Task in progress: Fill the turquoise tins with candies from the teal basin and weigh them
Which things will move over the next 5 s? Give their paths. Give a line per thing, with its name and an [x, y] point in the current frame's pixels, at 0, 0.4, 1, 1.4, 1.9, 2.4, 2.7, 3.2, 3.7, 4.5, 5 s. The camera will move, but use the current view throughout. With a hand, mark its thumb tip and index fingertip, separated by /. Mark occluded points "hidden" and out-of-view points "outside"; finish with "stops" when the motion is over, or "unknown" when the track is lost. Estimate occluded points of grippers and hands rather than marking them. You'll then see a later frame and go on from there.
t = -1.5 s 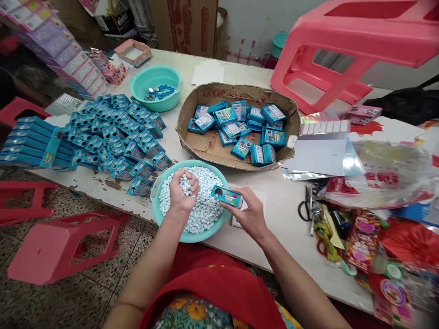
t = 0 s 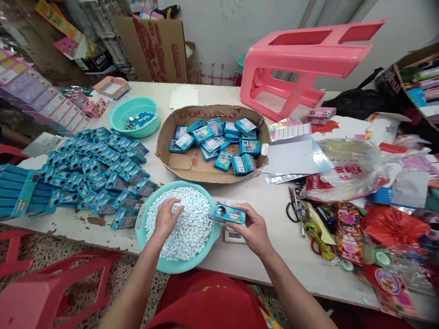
turquoise candy tin: [228, 215] [247, 214] stops
turquoise candy tin: [223, 162] [223, 162] [230, 155] [225, 224] [282, 251] [239, 247] [203, 231] [188, 226] [188, 220] [185, 218] [187, 225]
handful of white candies: hidden hidden hidden hidden hidden [179, 218] [161, 217] [151, 227] [157, 225] [154, 218] [151, 229]
left hand: [183, 203]/[181, 201] [229, 158]/[222, 156] [235, 157]/[228, 152] [227, 237]/[229, 223] [190, 224]/[186, 213] [184, 217]/[183, 216] [168, 212]/[171, 215] [150, 210]/[155, 217] [156, 205]/[158, 212] [154, 199]/[160, 204] [150, 207]/[158, 210]
right hand: [228, 222]/[232, 208] [248, 218]/[254, 209] [270, 224]/[276, 215] [270, 248]/[259, 218] [300, 253]/[295, 243] [237, 253]/[242, 241] [179, 250]/[189, 237] [167, 241]/[171, 229] [170, 235]/[173, 223] [166, 232]/[169, 220] [163, 237]/[167, 224]

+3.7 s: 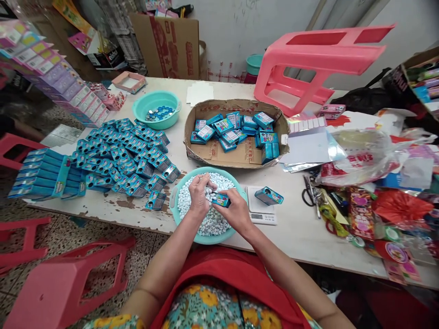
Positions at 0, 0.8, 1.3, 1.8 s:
turquoise candy tin: [219, 199] [217, 196] [221, 201] [243, 212]
left hand: [209, 175]/[209, 182] [208, 170]/[211, 175] [210, 173]/[214, 177] [224, 181]/[223, 181]
right hand: [216, 204]/[218, 194] [214, 200]/[216, 190] [214, 203]/[217, 192] [238, 217]/[242, 205]

